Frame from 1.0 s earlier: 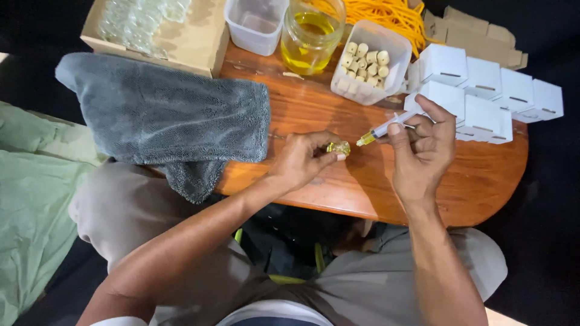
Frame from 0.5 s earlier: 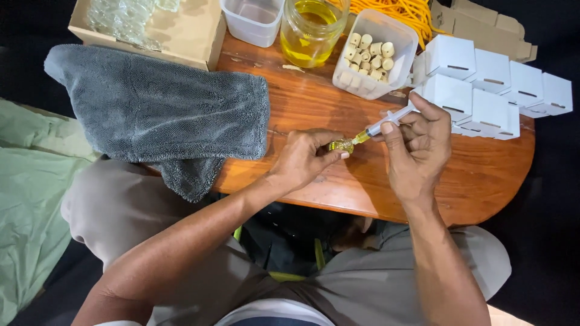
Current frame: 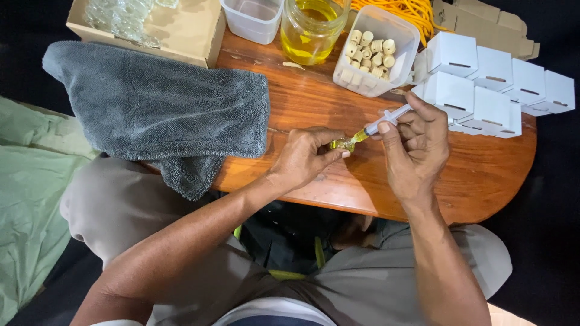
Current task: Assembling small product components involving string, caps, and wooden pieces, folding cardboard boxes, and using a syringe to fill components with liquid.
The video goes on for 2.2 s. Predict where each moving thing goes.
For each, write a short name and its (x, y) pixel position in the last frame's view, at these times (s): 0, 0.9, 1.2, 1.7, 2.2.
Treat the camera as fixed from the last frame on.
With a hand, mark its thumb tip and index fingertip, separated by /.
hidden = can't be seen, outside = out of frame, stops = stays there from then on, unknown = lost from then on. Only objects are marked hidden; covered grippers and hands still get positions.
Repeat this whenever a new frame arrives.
right hand: (384, 124)/(410, 96) (382, 125)/(405, 98) (383, 126)/(404, 99) (383, 127)/(402, 103) (381, 128)/(398, 106)

